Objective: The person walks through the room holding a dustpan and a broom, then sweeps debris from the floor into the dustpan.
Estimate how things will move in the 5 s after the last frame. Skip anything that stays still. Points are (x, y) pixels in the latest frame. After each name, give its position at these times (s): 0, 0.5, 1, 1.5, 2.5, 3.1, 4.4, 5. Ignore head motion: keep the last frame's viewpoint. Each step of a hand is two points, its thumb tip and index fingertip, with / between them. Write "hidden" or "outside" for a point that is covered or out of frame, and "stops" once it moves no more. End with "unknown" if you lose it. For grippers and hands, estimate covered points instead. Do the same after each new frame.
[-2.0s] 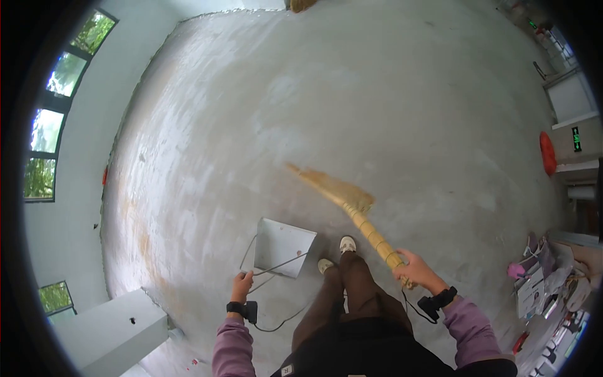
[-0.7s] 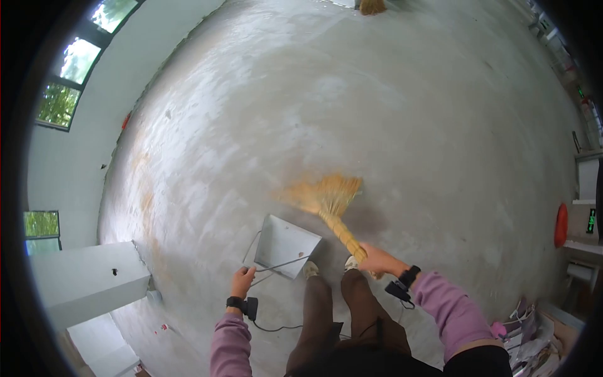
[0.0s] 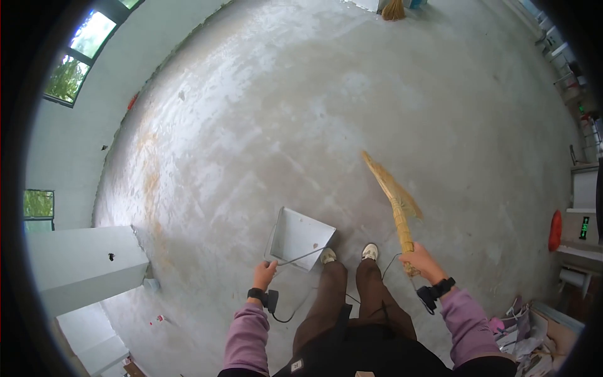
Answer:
straw broom: (398, 209) (321, 232) (381, 232) (326, 243) (317, 246) (356, 179) (277, 149) (240, 184)
metal dustpan with wire handle: (300, 239) (281, 248) (272, 251) (278, 252) (274, 245) (246, 245) (233, 212) (232, 211)
left hand: (275, 262)/(274, 269) (263, 265)/(263, 271) (251, 267)/(252, 274) (254, 268)/(254, 274) (253, 259)/(253, 265) (218, 263)/(220, 273) (222, 234)/(225, 242) (210, 229)/(212, 237)
right hand: (400, 258)/(402, 251) (369, 275)/(366, 271) (392, 270)/(393, 268) (365, 283)/(363, 279) (369, 289)/(367, 281) (362, 222)/(363, 223) (277, 193)/(280, 195) (267, 218)/(271, 221)

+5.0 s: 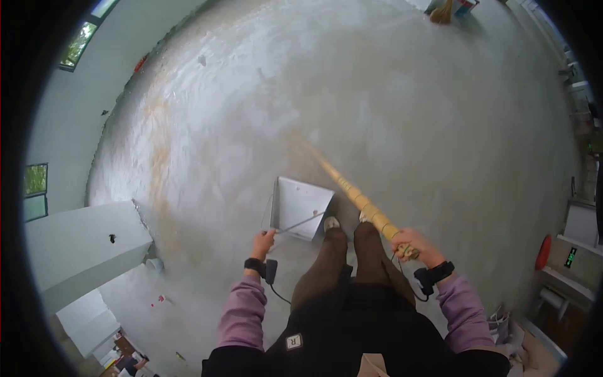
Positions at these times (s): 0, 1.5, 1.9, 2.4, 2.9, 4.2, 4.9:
straw broom: (354, 194) (411, 202) (370, 197) (355, 94) (348, 127) (317, 146) (292, 223)
metal dustpan with wire handle: (301, 208) (297, 192) (277, 182) (270, 145) (287, 124) (265, 167) (254, 221)
left hand: (273, 229)/(273, 237) (249, 203)/(246, 214) (235, 195)/(229, 207) (239, 154)/(232, 166) (271, 132)/(262, 144) (240, 187)/(239, 197) (241, 241)/(242, 249)
right hand: (395, 237)/(394, 239) (413, 232)/(413, 234) (368, 253)/(369, 256) (385, 154)/(389, 156) (406, 175)/(409, 177) (362, 189)/(366, 191) (334, 258)/(339, 252)

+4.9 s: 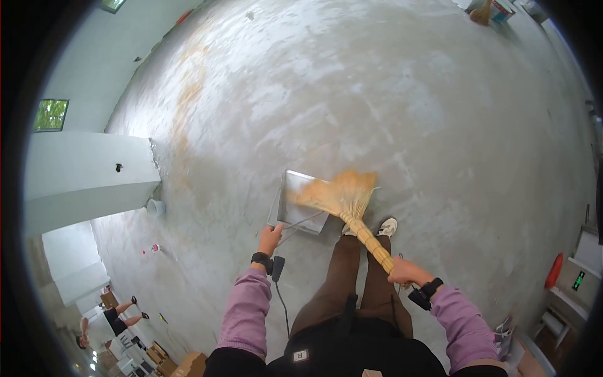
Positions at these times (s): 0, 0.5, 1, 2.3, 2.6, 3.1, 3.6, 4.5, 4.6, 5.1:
straw broom: (351, 219) (431, 218) (476, 292) (506, 301) (512, 254) (521, 292) (511, 316) (500, 343) (504, 346) (535, 303)
metal dustpan with wire handle: (302, 203) (323, 208) (375, 207) (476, 210) (478, 208) (487, 214) (500, 234) (513, 258) (516, 260) (520, 253)
left hand: (281, 224)/(280, 234) (289, 220)/(285, 228) (333, 218)/(326, 224) (461, 203)/(451, 206) (467, 199)/(456, 199) (474, 207)/(465, 207) (497, 224)/(489, 225) (517, 247)/(510, 245) (520, 251)/(513, 248) (521, 246)/(515, 245)
right hand: (391, 275)/(396, 269) (418, 297)/(422, 294) (464, 295)/(465, 292) (494, 303)/(500, 300) (493, 261)/(496, 256) (507, 311)/(506, 308) (496, 321)/(504, 316) (489, 348)/(490, 347) (494, 349)/(497, 347) (524, 323)/(522, 321)

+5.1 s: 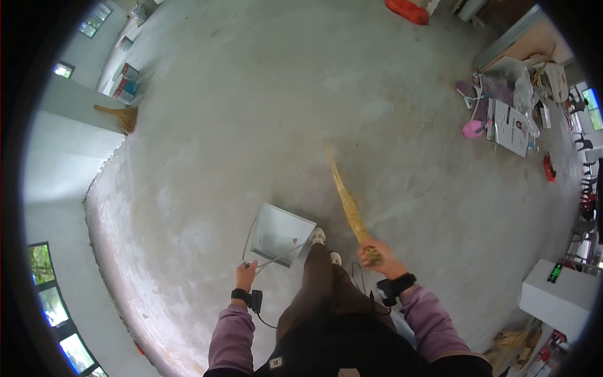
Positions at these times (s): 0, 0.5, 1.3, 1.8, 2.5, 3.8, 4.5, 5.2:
straw broom: (351, 209) (366, 171) (312, 211) (355, 173) (374, 105) outside outside outside
metal dustpan with wire handle: (281, 235) (252, 211) (256, 212) (264, 203) (272, 157) (260, 49) (259, 15) outside
left hand: (256, 262)/(254, 270) (234, 239)/(235, 250) (239, 239)/(239, 248) (245, 225)/(244, 234) (239, 183)/(241, 193) (233, 60)/(234, 68) (234, 18)/(234, 23) outside
right hand: (366, 244)/(362, 246) (366, 201)/(365, 204) (358, 276)/(363, 274) (364, 236)/(369, 237) (389, 149)/(390, 153) (347, 13)/(349, 15) outside outside

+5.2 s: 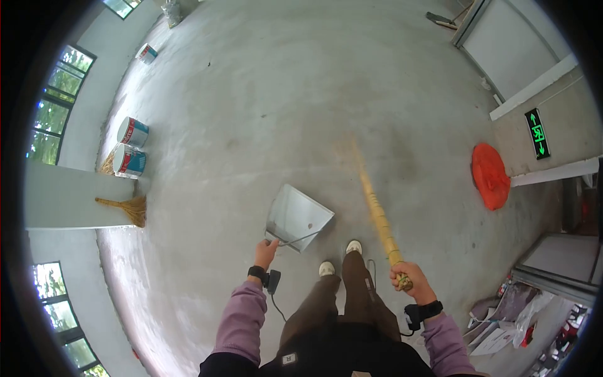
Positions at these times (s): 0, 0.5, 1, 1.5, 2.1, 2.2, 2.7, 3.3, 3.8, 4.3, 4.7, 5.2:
straw broom: (379, 217) (379, 184) (314, 206) (349, 128) (293, 48) (271, 41) (214, 17) (259, 14) (212, 3) (189, 19) (203, 0) (175, 13)
metal dustpan with wire handle: (298, 218) (290, 196) (265, 202) (248, 202) (208, 140) (207, 132) (199, 102) (190, 82) (188, 70) (191, 65) (184, 64) (182, 48)
left hand: (278, 240)/(275, 248) (275, 216)/(271, 225) (259, 224)/(256, 233) (226, 221)/(230, 228) (185, 170)/(186, 177) (184, 162)/(185, 169) (174, 124)/(174, 129) (168, 101)/(168, 106) (160, 87)/(161, 90) (162, 82)/(162, 83) (166, 76)/(167, 80) (164, 57)/(165, 59)
right hand: (396, 266)/(395, 270) (380, 244)/(383, 246) (374, 264)/(379, 261) (363, 162)/(365, 166) (273, 68)/(273, 63) (253, 51)/(255, 54) (225, 16)/(225, 18) (250, 25)/(252, 21) (219, 3)/(219, 5) (201, 11)/(201, 13) outside (180, 11)/(180, 12)

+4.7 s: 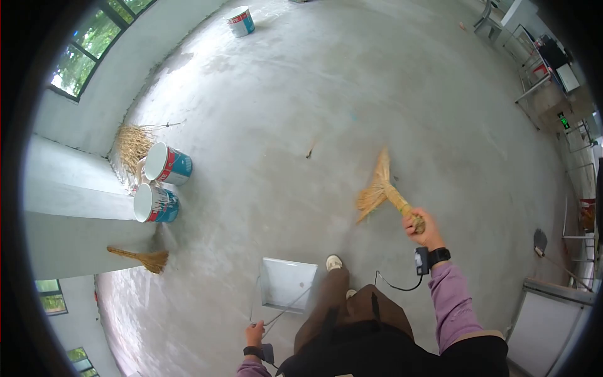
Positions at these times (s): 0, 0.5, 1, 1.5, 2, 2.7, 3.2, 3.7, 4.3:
straw broom: (387, 189) (311, 143) (429, 111) (410, 72) (310, 50) (385, 27) outside (392, 12) outside
metal dustpan with wire handle: (287, 285) (292, 244) (317, 206) (332, 174) (314, 132) (310, 90) (325, 70) (344, 43) (340, 32)
left hand: (261, 321)/(261, 327) (262, 290)/(262, 297) (279, 244)/(279, 253) (294, 206)/(294, 215) (290, 158)/(289, 171) (283, 104)/(286, 113) (298, 71)/(299, 78) (313, 37)/(313, 44) (314, 26)/(311, 30)
right hand: (413, 211)/(407, 215) (327, 155)/(324, 160) (460, 130)/(452, 133) (426, 94)/(422, 96) (316, 56)/(317, 60) (406, 34)/(399, 38) (353, 2)/(352, 4) (412, 21)/(405, 22) outside

